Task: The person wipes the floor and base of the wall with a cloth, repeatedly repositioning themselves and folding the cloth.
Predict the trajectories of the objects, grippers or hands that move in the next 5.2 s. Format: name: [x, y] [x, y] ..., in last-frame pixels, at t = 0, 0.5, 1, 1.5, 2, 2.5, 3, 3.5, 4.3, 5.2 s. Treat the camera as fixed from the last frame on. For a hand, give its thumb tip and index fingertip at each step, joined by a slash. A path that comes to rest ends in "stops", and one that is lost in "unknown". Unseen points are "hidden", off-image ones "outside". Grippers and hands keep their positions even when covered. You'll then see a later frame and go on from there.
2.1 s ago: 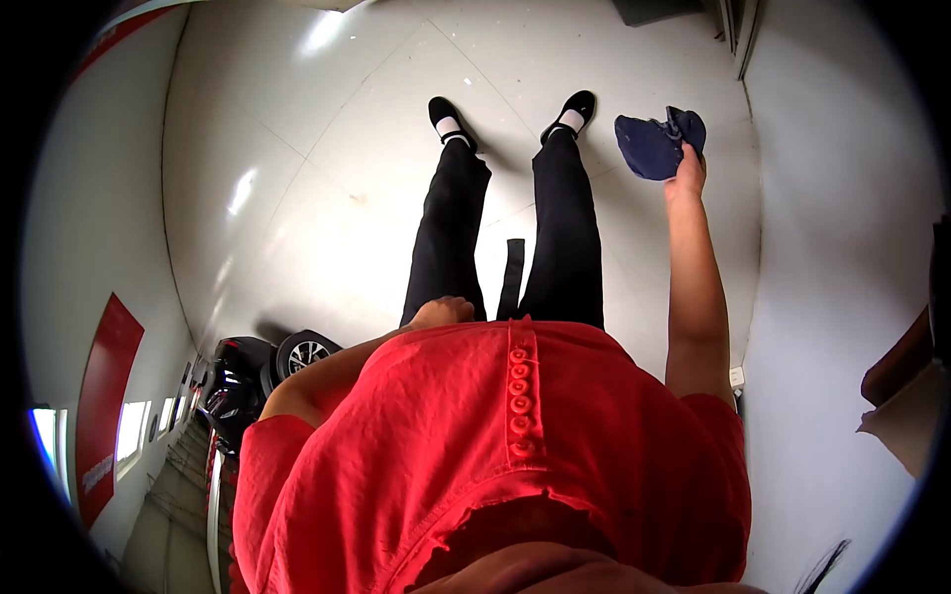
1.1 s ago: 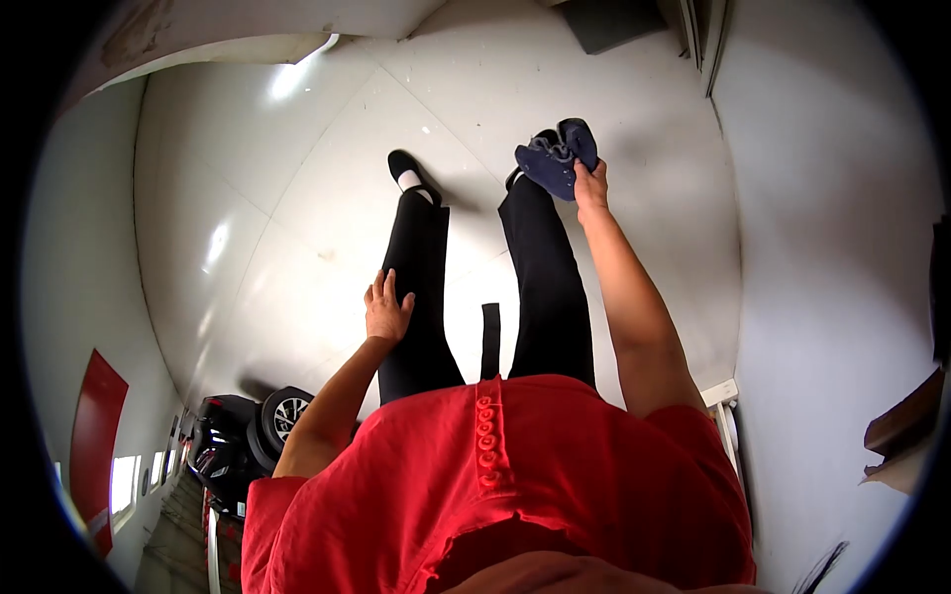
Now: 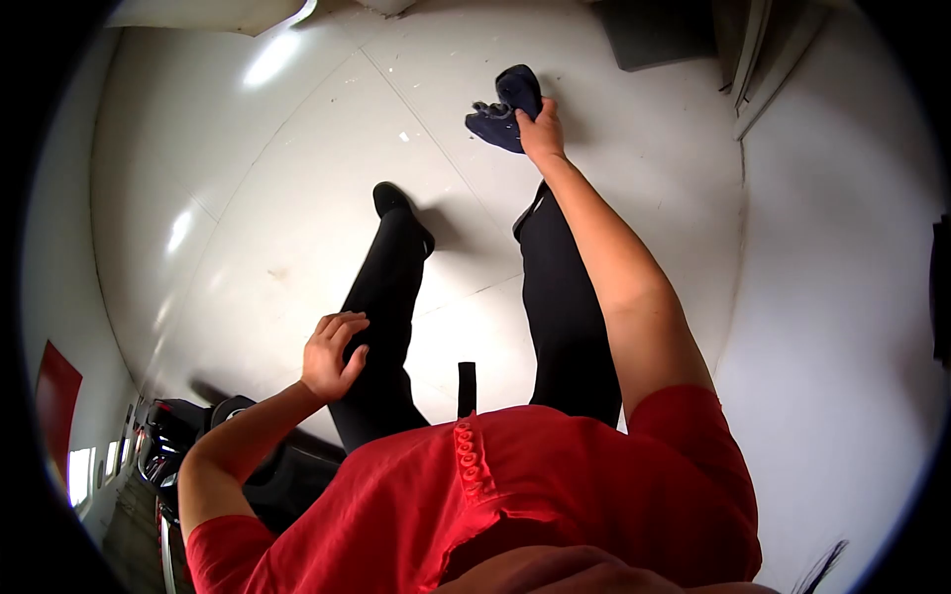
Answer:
dark blue cloth: [505, 110] [553, 122] [552, 124] [558, 107] [669, 59] [644, 49] [640, 56] [637, 62] [695, 129] [676, 187]
left hand: [363, 351]/[364, 324] [326, 328]/[346, 300] [309, 304]/[327, 285] [309, 253]/[333, 231] [303, 239]/[323, 212] [309, 228]/[326, 200] [312, 225]/[329, 197] [315, 216]/[331, 188] [322, 205]/[337, 178] [325, 181]/[347, 159]
right hand: [516, 109]/[540, 98] [570, 140]/[565, 126] [575, 134]/[566, 126] [574, 105]/[561, 94] [684, 48]/[695, 30] [667, 24]/[668, 10] outside [638, 44]/[667, 38] [723, 135]/[739, 152] [660, 189]/[676, 185]

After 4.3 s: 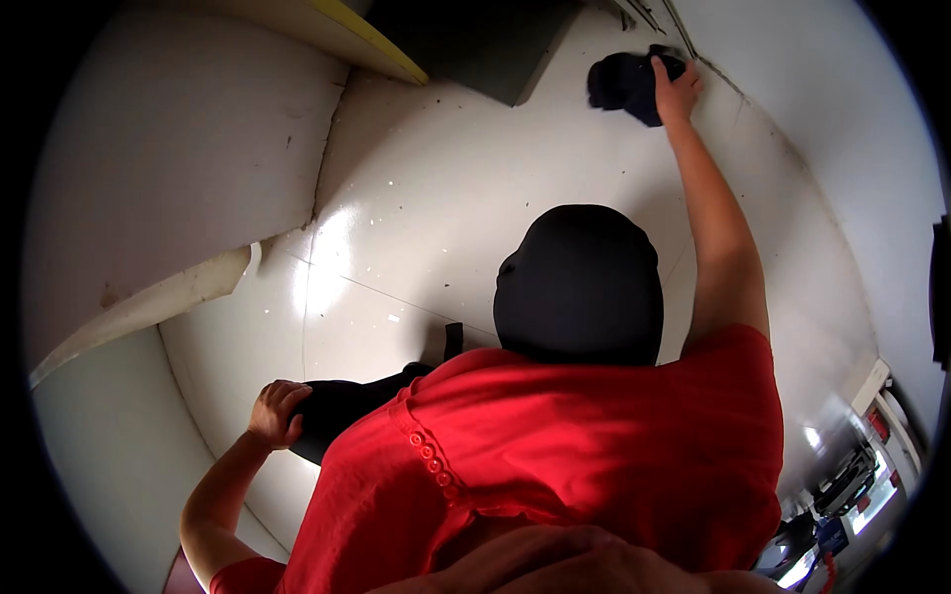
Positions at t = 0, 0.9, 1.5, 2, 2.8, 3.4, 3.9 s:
dark blue cloth: [630, 85] [668, 164] [730, 269] [548, 142] [638, 162] [621, 86] [527, 139]
left hand: [304, 418]/[306, 391] [297, 397]/[305, 372] [296, 390]/[305, 365] [298, 395]/[304, 369] [298, 398]/[301, 374] stops
right hand: [652, 60]/[689, 61] [656, 181]/[664, 162] [734, 258]/[751, 274] [553, 167]/[556, 130] [625, 188]/[647, 165] [624, 68]/[634, 57] [528, 178]/[512, 150]

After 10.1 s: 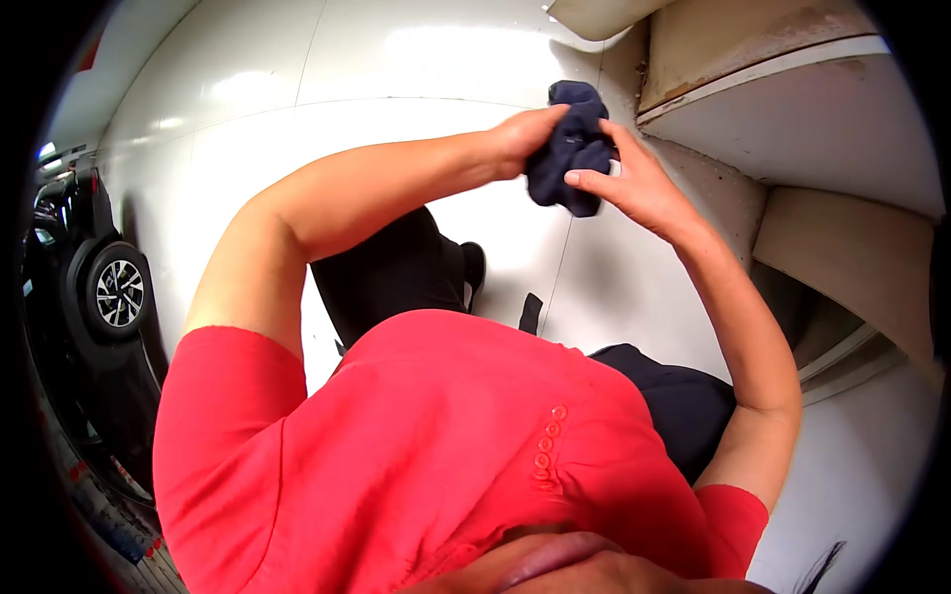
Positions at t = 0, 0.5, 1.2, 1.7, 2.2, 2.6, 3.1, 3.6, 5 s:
dark blue cloth: [572, 148] [406, 85] [410, 40] [545, 38] [561, 74] [582, 66] [602, 103] [545, 93] [443, 139]
left hand: [573, 105]/[593, 128] [413, 82]/[388, 62] [422, 47]/[390, 33] [528, 47]/[550, 26] [555, 97]/[561, 61] [607, 28]/[612, 19] [587, 94]/[610, 92] [537, 124]/[539, 86] [443, 131]/[424, 119]
right hand: [573, 174]/[599, 124] [739, 261]/[737, 233] [749, 312]/[752, 295] [764, 330]/[767, 313] [780, 300]/[780, 276] [786, 315]/[787, 292] [796, 295]/[797, 266] [807, 297]/[811, 268] [801, 292]/[799, 261]

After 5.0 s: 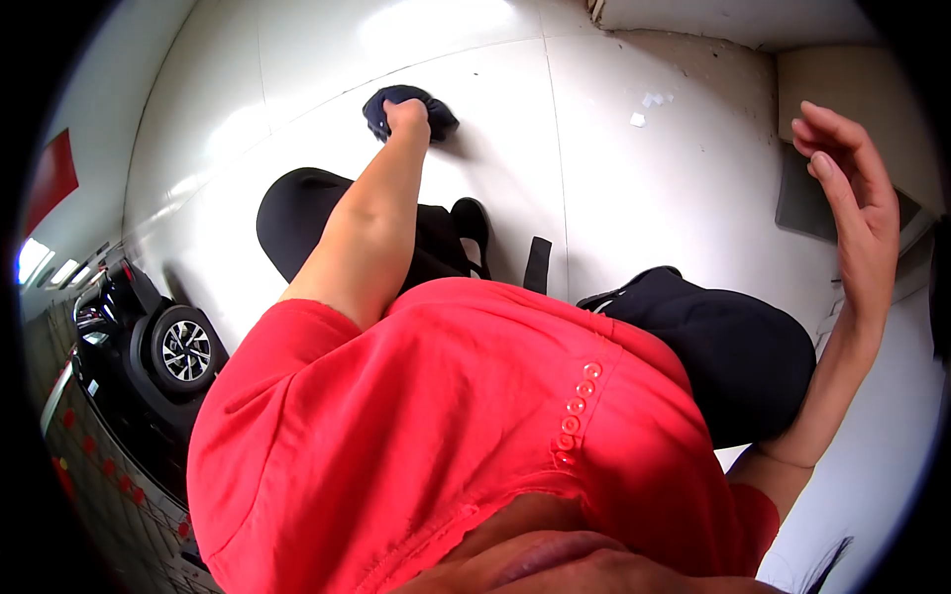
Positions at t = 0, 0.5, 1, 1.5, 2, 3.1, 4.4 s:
dark blue cloth: [412, 110] [620, 88] [507, 96] [688, 78] [559, 123] [587, 89] [600, 28]
left hand: [406, 103]/[387, 99] [603, 90]/[614, 60] [507, 126]/[499, 92] [676, 78]/[687, 54] [547, 144]/[558, 110] [567, 79]/[598, 59] [521, 34]/[530, 15]
right hand: [819, 155]/[803, 114] [812, 150]/[795, 108] [817, 162]/[798, 111] [839, 168]/[826, 114] [839, 166]/[838, 121] [772, 95]/[760, 55] outside

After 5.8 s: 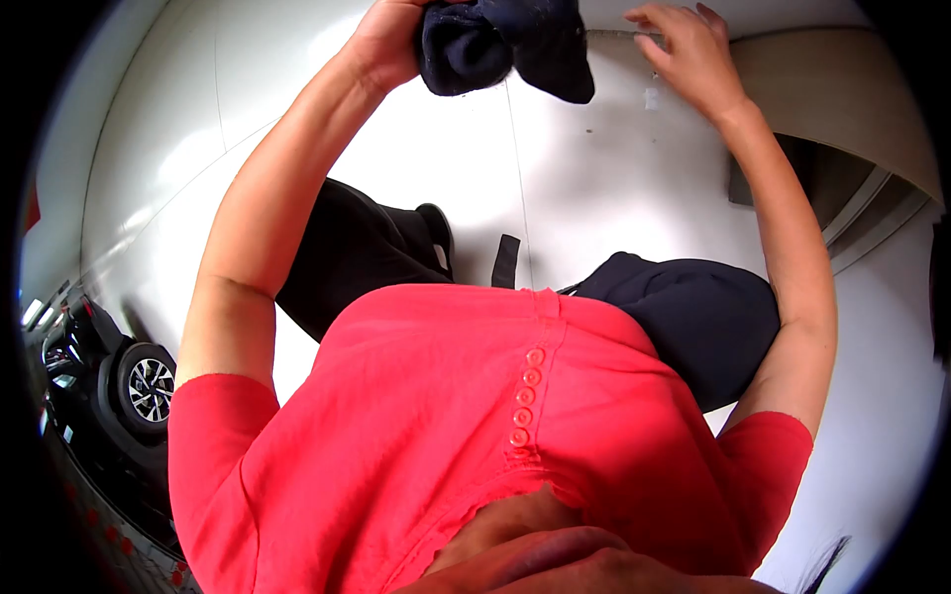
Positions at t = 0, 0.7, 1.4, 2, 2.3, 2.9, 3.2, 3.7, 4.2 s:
dark blue cloth: [502, 45] [492, 40] [530, 33] [532, 77] [459, 87] [642, 52] [695, 49] [661, 139] [707, 134]
left hand: outside outside/[484, 2] outside outside outside outside outside outside outside
right hand: [645, 38]/[636, 15] [641, 33]/[642, 23] [586, 20]/[537, 27] [548, 81]/[550, 43] [450, 112]/[445, 68] [653, 71]/[634, 40] [713, 62]/[693, 36] [683, 167]/[654, 148] [709, 162]/[717, 127]

